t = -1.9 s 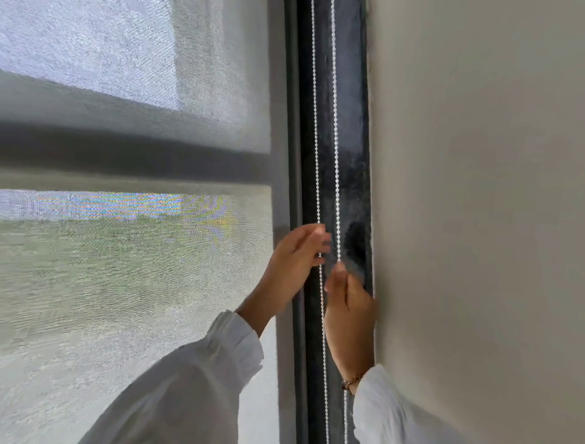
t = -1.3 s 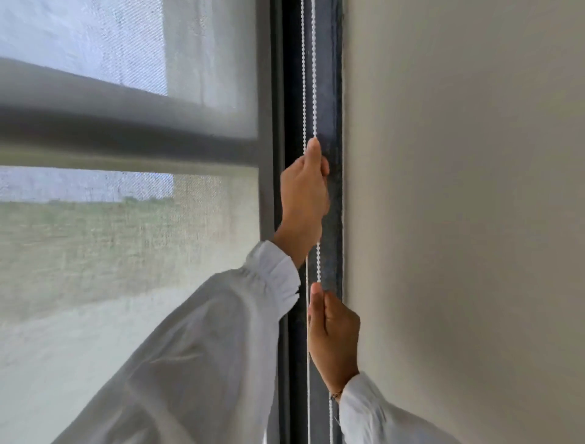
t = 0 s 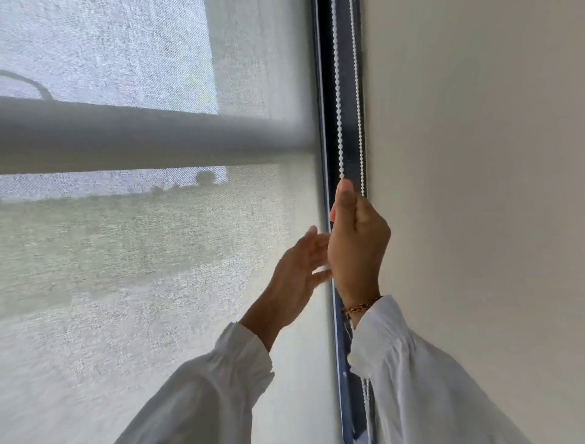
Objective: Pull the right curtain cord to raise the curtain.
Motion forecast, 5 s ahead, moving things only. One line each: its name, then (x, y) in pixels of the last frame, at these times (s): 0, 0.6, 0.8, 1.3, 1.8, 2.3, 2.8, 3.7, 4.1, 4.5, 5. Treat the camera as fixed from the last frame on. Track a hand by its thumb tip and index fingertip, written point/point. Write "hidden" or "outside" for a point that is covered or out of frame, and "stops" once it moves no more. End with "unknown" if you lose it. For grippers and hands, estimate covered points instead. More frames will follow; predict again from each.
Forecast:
white beaded cord loop: (344, 192) (327, 197) (331, 209) (375, 214) (391, 234) (387, 202) (386, 200) (397, 185) (402, 205) (405, 191) (414, 204)
grey roller blind: (160, 220) (150, 215) (168, 212) (194, 217) (225, 212) (234, 204) (227, 194) (227, 172) (222, 161) (210, 154) (214, 130)
left hand: (318, 227)/(345, 242) (320, 135)/(343, 180) (329, 201)/(341, 241) (363, 285)/(366, 320) (376, 176)/(399, 177) (387, 203)/(405, 229) (381, 302)/(392, 328) (393, 142)/(413, 180) (409, 239)/(415, 275) (403, 259)/(420, 300) (419, 105)/(438, 126)
right hand: (342, 185)/(330, 217) (337, 277)/(328, 305) (373, 227)/(364, 215) (382, 136)/(377, 177) (393, 272)/(397, 306) (414, 204)/(402, 195) (389, 156)/(379, 191) (403, 264)/(391, 294) (441, 126)/(405, 139) (414, 99)/(405, 144) (418, 255)/(413, 291)

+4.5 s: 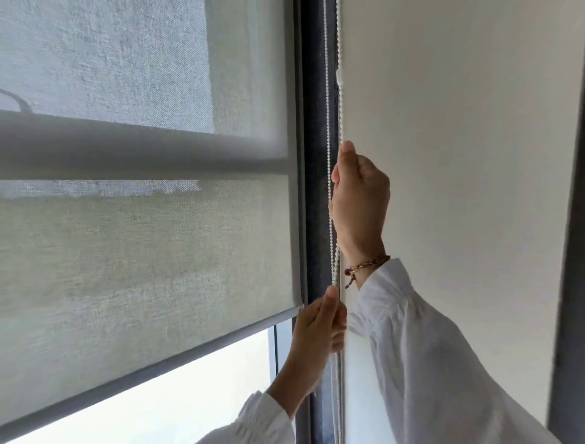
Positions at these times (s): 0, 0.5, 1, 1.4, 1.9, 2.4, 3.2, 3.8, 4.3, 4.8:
white beaded cord loop: (336, 224) (336, 239) (329, 206) (339, 250) (348, 181) (285, 193) (280, 201) (292, 197) (293, 198) (300, 198)
grey roller blind: (146, 183) (146, 164) (142, 154) (135, 132) (126, 118) (129, 118) (120, 110) (126, 109) (125, 110) (118, 106)
left hand: (337, 287)/(347, 328) (341, 150)/(360, 169) (331, 203)/(346, 240) (343, 296)/(352, 336) (293, 250)/(333, 256) (280, 159)/(298, 177) (276, 266)/(273, 291) (278, 278)/(276, 305) (280, 279)/(280, 304) (285, 277)/(283, 308)
right hand: (346, 141)/(333, 183) (338, 286)/(335, 320) (384, 228)/(338, 229) (353, 141)/(323, 160) (350, 159)/(344, 205) (300, 233)/(291, 265) (287, 136)/(270, 156) (296, 168)/(282, 194) (296, 170)/(282, 201) (305, 167)/(293, 201)

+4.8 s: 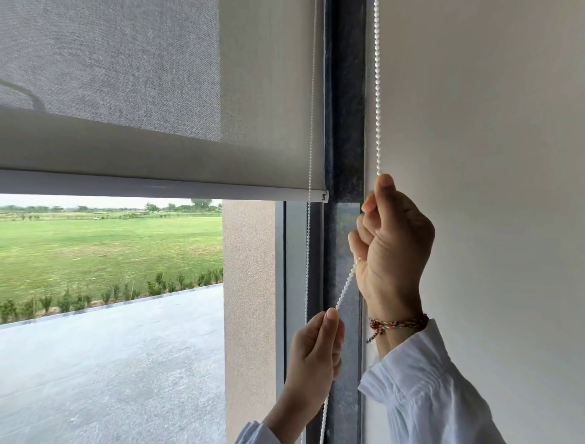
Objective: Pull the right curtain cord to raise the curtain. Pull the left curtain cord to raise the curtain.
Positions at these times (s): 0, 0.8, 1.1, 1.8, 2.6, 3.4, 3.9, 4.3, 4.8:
white beaded cord loop: (368, 215) (381, 212) (384, 208) (342, 221) hidden hidden hidden hidden hidden
grey roller blind: (163, 99) (173, 79) (171, 72) (123, 79) stops
left hand: (337, 308)/(338, 348) (339, 328)/(341, 361) (346, 328)/(348, 363) (309, 321)/(307, 307) unknown
right hand: (382, 178)/(371, 218) (388, 215)/(374, 253) (390, 207)/(374, 245) (330, 252)/(342, 235) unknown

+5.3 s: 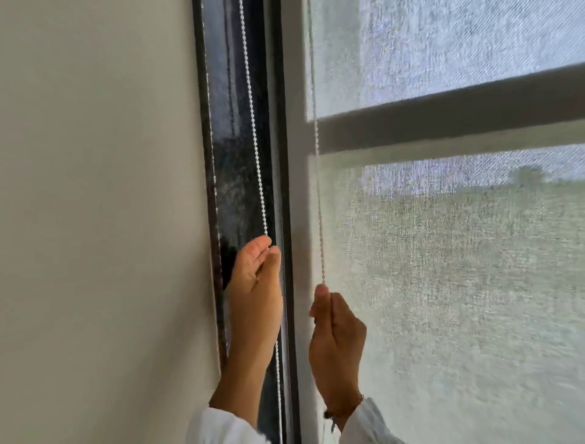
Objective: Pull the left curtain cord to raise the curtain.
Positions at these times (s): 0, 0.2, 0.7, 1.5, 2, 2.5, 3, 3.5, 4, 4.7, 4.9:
white beaded cord loop: (321, 238) (347, 236) (425, 247) (422, 314) (370, 276) (371, 175) (372, 313) (439, 259) (379, 202) (496, 253) (451, 305)
grey roller blind: (439, 220) (439, 220) outside hidden hidden hidden hidden hidden hidden hidden hidden
left hand: (271, 247)/(269, 230) (277, 213)/(271, 199) (342, 209)/(381, 278) unknown
right hand: (322, 289)/(315, 316) (344, 296)/(339, 338) (440, 341)/(397, 339) unknown

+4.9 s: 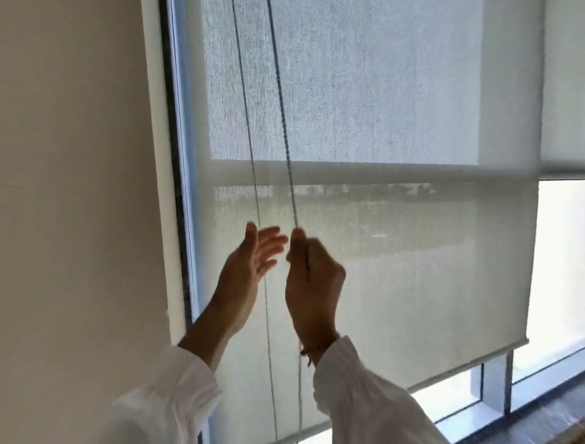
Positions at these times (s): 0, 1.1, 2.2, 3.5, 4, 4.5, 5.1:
white beaded cord loop: (296, 227) (287, 244) (274, 274) (273, 238) (295, 247) (293, 254) (277, 218)
grey roller blind: (370, 197) (379, 186) (375, 170) (367, 135) (361, 125) (370, 103) (374, 76)
left hand: (255, 231)/(286, 230) (291, 327)/(298, 368) (282, 294)/(290, 335) (265, 205)/(282, 235) (308, 312)/(309, 339) (258, 231)/(278, 220) (277, 214)/(289, 251)
right hand: (297, 231)/(290, 262) (285, 189)/(281, 231) (302, 183)/(277, 193) (327, 247)/(281, 266) (290, 163)/(279, 203) (294, 286)/(291, 320) (343, 224)/(306, 230)

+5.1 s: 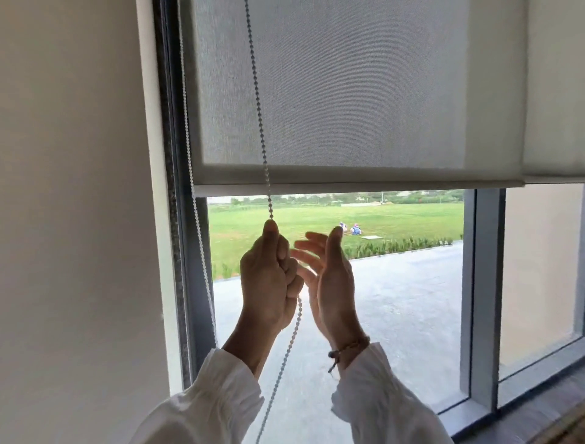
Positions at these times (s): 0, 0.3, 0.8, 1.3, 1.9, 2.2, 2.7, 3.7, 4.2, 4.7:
white beaded cord loop: (271, 224) (283, 252) (309, 218) (324, 198) (296, 216) (298, 202) (285, 206) (298, 201) stops
grey roller blind: (361, 96) (365, 90) (363, 78) (357, 67) (348, 83) (341, 85) (333, 100) (339, 86) (349, 81) (359, 77)
left hand: (271, 221)/(283, 256) (294, 299)/(296, 337) (299, 295)/(318, 335) (298, 244)/(264, 229) (296, 242)/(306, 270) (300, 256)/(309, 278) (299, 287)/(300, 300) (295, 302)/(312, 321) (299, 305)/(308, 318) (298, 308)/(305, 329)
right hand: (334, 230)/(299, 235) (284, 158)/(271, 169) (312, 151)/(298, 178) (325, 150)/(307, 168) (302, 182)/(290, 189) (292, 150)/(280, 175) (281, 187)/(281, 220) (300, 198)/(297, 234) (304, 197)/(301, 234) (303, 196)/(302, 236)

